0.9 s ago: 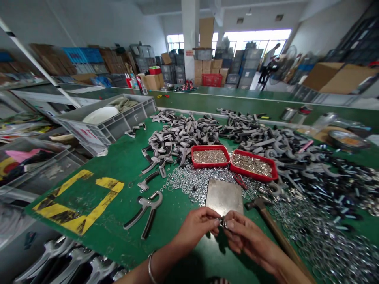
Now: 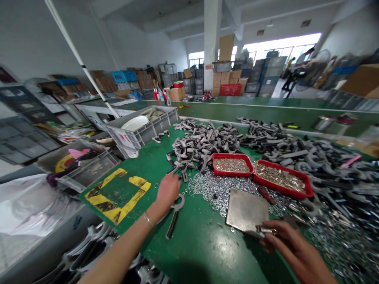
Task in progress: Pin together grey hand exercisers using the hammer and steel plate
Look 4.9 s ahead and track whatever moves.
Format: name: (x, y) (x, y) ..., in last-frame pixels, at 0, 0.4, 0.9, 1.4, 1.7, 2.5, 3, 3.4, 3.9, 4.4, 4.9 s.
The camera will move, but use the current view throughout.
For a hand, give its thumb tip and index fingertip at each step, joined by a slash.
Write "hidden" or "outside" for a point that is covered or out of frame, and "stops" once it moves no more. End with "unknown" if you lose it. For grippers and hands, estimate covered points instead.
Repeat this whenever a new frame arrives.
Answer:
grey and black exerciser handle: (174, 172) (196, 180) (247, 220) (265, 266) (208, 238) (243, 215) (269, 223) (275, 216) (279, 222) (278, 229) (263, 227)
metal coil spring: (266, 230) (257, 213) (279, 229) (258, 245) (205, 209) (236, 199) (248, 201) (254, 199) (258, 200) (259, 208) (249, 208)
black-knobbed adjusting screw: hidden hidden hidden hidden hidden hidden hidden hidden (298, 230) (280, 235) (258, 233)
left hand: (184, 186)/(184, 184) (198, 184)/(198, 180) (245, 232)/(245, 216) (269, 278)/(265, 247) (213, 216)/(215, 221) (242, 203)/(240, 197) (259, 206)/(257, 206) (265, 203)/(262, 209) (268, 204)/(271, 213) (268, 214)/(266, 219) (258, 215)/(257, 220)
right hand: (266, 233)/(262, 226) (256, 212)/(256, 211) (278, 231)/(274, 226) (266, 238)/(261, 239) (219, 208)/(219, 212) (251, 206)/(247, 213) (266, 234)/(260, 214) (378, 235)/(378, 235) (322, 244)/(313, 234) (283, 241)/(278, 238) (264, 233)/(260, 254)

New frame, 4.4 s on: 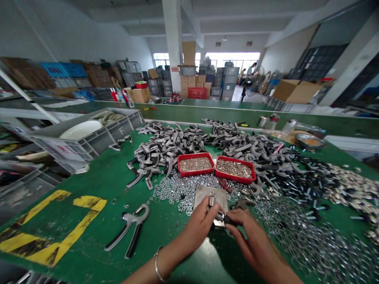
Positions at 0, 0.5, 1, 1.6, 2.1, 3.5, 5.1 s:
wooden-handled claw hammer: (244, 206) (244, 206) (244, 206) (244, 206) (244, 206) (244, 206) (253, 220)
grey and black exerciser handle: (217, 216) (210, 218) (210, 221) (206, 220) (197, 236) (213, 218) (203, 206)
metal coil spring: (211, 200) (205, 203) (206, 209) (203, 202) (203, 208) (214, 213) (215, 201)
black-knobbed adjusting screw: (226, 219) (213, 223) (213, 221) (214, 219) (212, 229) hidden (212, 214)
left hand: (217, 204)/(218, 208) (210, 207)/(211, 212) (209, 212)/(209, 216) (204, 206)/(205, 210) (207, 213)/(209, 216) (217, 209)/(219, 208) (230, 171)/(228, 168)
right hand: (227, 224)/(224, 223) (215, 222)/(214, 241) (210, 222)/(208, 257) (208, 222)/(209, 232) (211, 230)/(210, 222) (222, 208)/(217, 233) (261, 237)/(258, 231)

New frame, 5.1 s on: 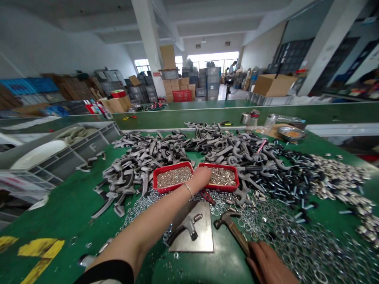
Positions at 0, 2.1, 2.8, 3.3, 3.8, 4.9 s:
wooden-handled claw hammer: (239, 237) (218, 225) (235, 232) stops
grey and black exerciser handle: (184, 227) (191, 228) (190, 237) hidden hidden outside
grey hook-shaped exerciser handle: hidden hidden hidden (223, 140) (191, 245) (187, 281)
metal coil spring: (198, 217) (201, 221) hidden hidden hidden (206, 280)
left hand: (212, 180)/(210, 175) (193, 241)/(180, 208) (187, 158)/(190, 158) (227, 150)/(226, 148) (176, 267)/(184, 232) outside
right hand: (249, 258)/(246, 249) (218, 236)/(208, 215) (206, 230)/(200, 226) unknown

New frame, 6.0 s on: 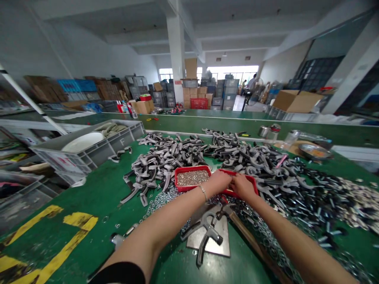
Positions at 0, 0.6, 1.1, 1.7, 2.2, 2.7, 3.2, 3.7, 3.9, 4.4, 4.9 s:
wooden-handled claw hammer: (246, 233) (246, 233) (246, 233) hidden hidden hidden (251, 226) (254, 253) (244, 258) (240, 237) (237, 239)
grey and black exerciser handle: (205, 240) (205, 240) (205, 240) (204, 242) (211, 240) (212, 244) (213, 247) (213, 243) (213, 243) (213, 242) (210, 240)
grey hook-shaped exerciser handle: (201, 222) (201, 222) (201, 222) (210, 220) (211, 224) (213, 221) (186, 231) (186, 230) (186, 230) (186, 231) (205, 225)
black-knobbed adjusting screw: (219, 240) (219, 240) (219, 240) (219, 241) (216, 247) stops
left hand: (228, 183)/(226, 184) (228, 180)/(228, 182) (191, 213)/(194, 213) (209, 221)/(206, 221) (212, 234)/(208, 230) (216, 226)/(213, 217) (215, 226)/(212, 220) (215, 226)/(212, 218) (215, 226)/(212, 218) (215, 226)/(212, 217) (203, 244)/(201, 226)
right hand: (230, 184)/(232, 183) (230, 182)/(230, 182) (228, 181)/(229, 180) (224, 212)/(222, 215) (218, 213)/(219, 218) (221, 216)/(222, 221) (229, 221)/(231, 220) (244, 246)/(241, 259) (238, 244)/(234, 254) (232, 233)/(236, 246) (229, 238)/(233, 256)

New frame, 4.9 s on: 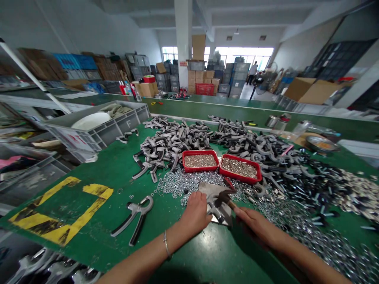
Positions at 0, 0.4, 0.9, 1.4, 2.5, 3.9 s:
wooden-handled claw hammer: (240, 213) (253, 202) (259, 210) (266, 219) stops
grey and black exerciser handle: (215, 213) (205, 209) (205, 207) (206, 203) (205, 208) (205, 210)
grey hook-shaped exerciser handle: (211, 201) (217, 207) stops
left hand: (209, 215)/(208, 201) (206, 198)/(205, 188) (210, 208)/(209, 195) (210, 207)/(208, 195) (196, 159)/(194, 157) (209, 196)/(209, 197)
right hand: (235, 210)/(237, 225) (249, 196)/(252, 201) (230, 183)/(232, 183) (219, 183)/(220, 186) (212, 162)/(212, 165) (221, 201)/(224, 204)

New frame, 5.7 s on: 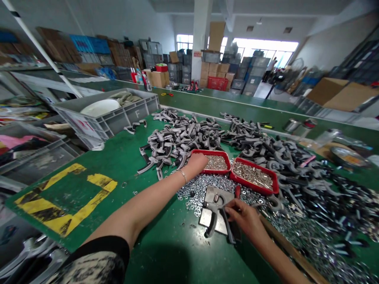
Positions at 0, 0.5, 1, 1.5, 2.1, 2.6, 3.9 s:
wooden-handled claw hammer: (281, 241) (281, 241) (281, 241) (268, 228) (256, 223) (243, 223) (242, 208)
grey hook-shaped exerciser handle: (226, 219) (225, 218) (224, 205) (229, 223) stops
left hand: (208, 165)/(207, 160) (205, 160)/(206, 160) (201, 194)/(202, 195) (191, 207)/(191, 210) (209, 216)/(208, 215) (214, 193)/(216, 196) (210, 209)/(213, 204)
right hand: (225, 208)/(227, 212) (224, 206)/(223, 210) (225, 211)/(220, 211) (271, 229)/(272, 226) (261, 235)/(257, 247) (245, 227)/(247, 241) (247, 207)/(247, 216)

